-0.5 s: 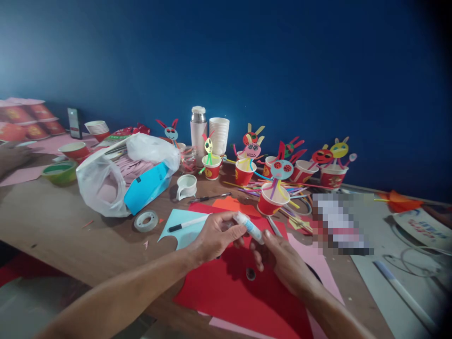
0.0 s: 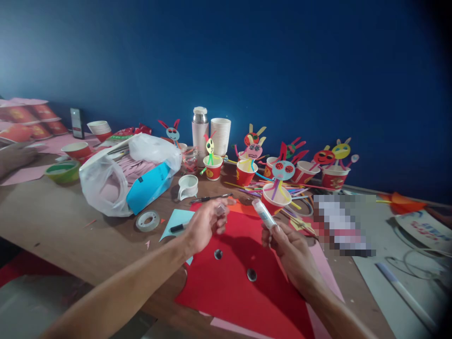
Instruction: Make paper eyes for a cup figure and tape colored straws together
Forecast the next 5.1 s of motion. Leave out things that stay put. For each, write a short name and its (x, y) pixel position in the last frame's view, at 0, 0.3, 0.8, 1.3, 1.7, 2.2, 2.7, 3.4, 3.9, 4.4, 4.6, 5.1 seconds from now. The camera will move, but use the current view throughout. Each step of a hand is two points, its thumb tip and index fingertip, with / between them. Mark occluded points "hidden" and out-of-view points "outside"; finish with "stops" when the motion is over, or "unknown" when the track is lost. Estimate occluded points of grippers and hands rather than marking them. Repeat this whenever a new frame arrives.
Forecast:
white glue stick: (265, 216) (254, 224) (254, 225) (252, 229) (253, 227) (208, 203) stops
clear glue stick cap: (220, 209) (228, 204) (235, 212) (237, 220) (240, 215) hidden hidden (209, 194) stops
small round blue and black paper cutout: (251, 275) (251, 275) (251, 275) (251, 275) (251, 275) (251, 275) (251, 275) (251, 275) (253, 275) (257, 281) stops
left hand: (225, 203)/(233, 203) (229, 208)/(231, 203) (235, 211)/(235, 206) (243, 221)/(243, 216) (241, 211)/(242, 206) (209, 195)/(216, 188) (211, 200)/(218, 183) (226, 221)/(233, 219) (231, 234)/(237, 236) (236, 249)/(241, 254) (236, 251)/(241, 257) (229, 240)/(235, 242)
right hand: (273, 226)/(265, 237) (263, 234)/(258, 245) (261, 233)/(259, 245) (259, 237)/(257, 241) (262, 237)/(256, 244) (256, 241)/(255, 251) (259, 240)/(257, 249) (264, 266)/(255, 271) (262, 284)/(249, 275) (264, 283)/(257, 282) stops

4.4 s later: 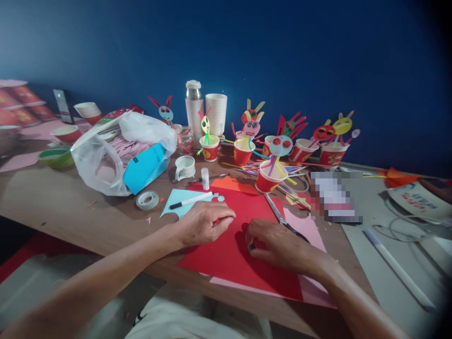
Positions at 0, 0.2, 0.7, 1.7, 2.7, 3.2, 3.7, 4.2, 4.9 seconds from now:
small round blue and black paper cutout: (251, 248) (251, 247) (254, 248) (255, 236) (251, 216) (280, 197) (304, 182) (298, 183) (295, 185)
left hand: (231, 219)/(236, 224) (231, 221)/(236, 226) (224, 212)/(230, 214) (247, 236)/(256, 235) (248, 218)/(248, 219) (268, 203)/(269, 197) (299, 193)/(296, 186) (301, 193)/(299, 184) (297, 183)/(296, 185)
right hand: (257, 248)/(251, 247) (257, 249)/(251, 246) (260, 250)/(253, 247) (257, 242)/(250, 227) (256, 215)/(258, 219) (301, 189)/(303, 192) (307, 184)/(309, 186) (305, 182)/(305, 185) (301, 185)/(302, 189)

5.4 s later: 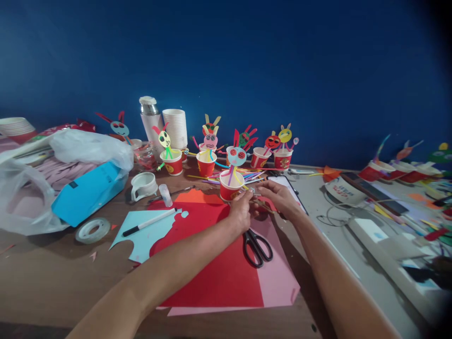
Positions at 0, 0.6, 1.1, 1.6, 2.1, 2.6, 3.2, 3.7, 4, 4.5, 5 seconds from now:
small round blue and black paper cutout: (253, 192) (252, 193) (251, 192) (252, 193) (250, 192) (250, 192) (247, 200) (243, 208) stops
left hand: (252, 190)/(254, 192) (252, 191)/(253, 193) (253, 197)/(254, 194) (255, 201)/(255, 195) (256, 201)/(255, 195) unknown
right hand: (258, 190)/(256, 188) (256, 193)/(252, 188) (257, 193)/(250, 188) (258, 193)/(251, 189) (254, 192)/(249, 188) (254, 190)/(249, 188) (253, 190)/(249, 187) (243, 192)/(248, 181) (264, 186)/(261, 183) (250, 206)/(247, 205) (246, 205)/(242, 198)

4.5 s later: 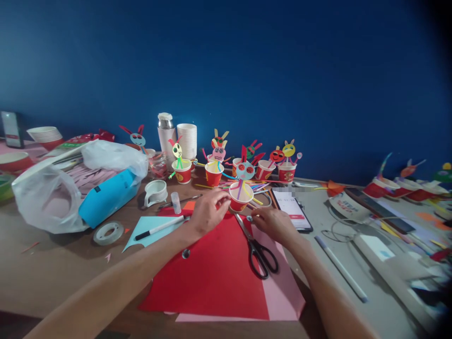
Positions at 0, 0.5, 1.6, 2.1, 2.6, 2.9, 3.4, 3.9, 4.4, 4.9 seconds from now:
red paper cup with blue-faced straw bunny: (240, 197) (240, 195) (226, 197) (226, 193) (222, 191) stops
left hand: (229, 201)/(232, 197) (239, 203)/(240, 204) (224, 202)/(226, 197) (233, 197)/(236, 198) (249, 207)/(248, 201) (248, 204)/(251, 197) (253, 209)/(250, 198) (253, 211)/(252, 199) (248, 208)/(253, 195) (248, 208)/(256, 192)
right hand: (256, 216)/(253, 216) (252, 215)/(248, 208) (253, 216)/(253, 216) (252, 216)/(253, 218) (250, 205)/(255, 206) (248, 202)/(251, 204) (244, 202)/(248, 204) (244, 202)/(246, 203) (247, 200)/(242, 204) (245, 202)/(244, 208)

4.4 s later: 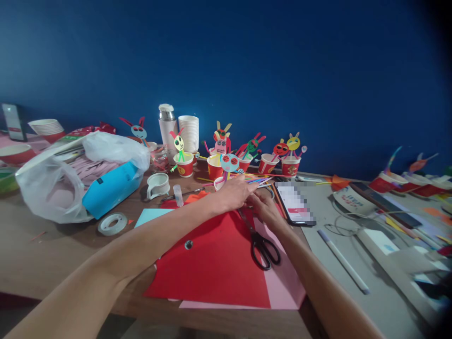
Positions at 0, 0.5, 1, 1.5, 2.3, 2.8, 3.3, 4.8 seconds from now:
red paper cup with blue-faced straw bunny: (224, 186) (224, 187) (224, 186) (224, 186) (228, 194) stops
left hand: (250, 201)/(256, 188) (250, 201)/(259, 185) (249, 202)/(256, 186) (249, 198)/(259, 186) (189, 244)/(189, 247) (212, 200)/(212, 178) (233, 195)/(230, 174) (205, 198)/(209, 191)

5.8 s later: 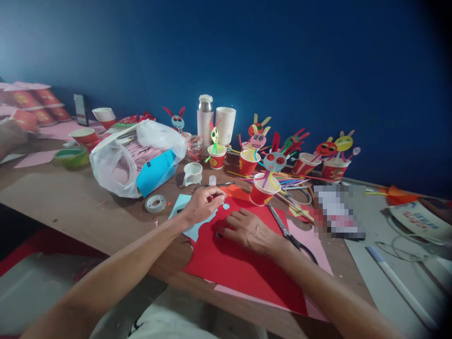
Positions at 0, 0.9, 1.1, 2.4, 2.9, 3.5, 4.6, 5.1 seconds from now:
small round blue and black paper cutout: (220, 234) (238, 212) (237, 213) (248, 201) (251, 184) (243, 178) hidden hidden
left hand: (223, 197)/(226, 199) (236, 213)/(235, 214) (234, 214)/(234, 216) (239, 192)/(242, 187) (242, 186)/(244, 180) (242, 183)/(243, 178) (243, 182)/(243, 182) (244, 181)/(242, 183)
right hand: (226, 233)/(221, 232) (242, 210)/(240, 218) (241, 210)/(238, 217) (254, 199)/(252, 203) (257, 182)/(254, 185) (250, 176)/(249, 179) stops

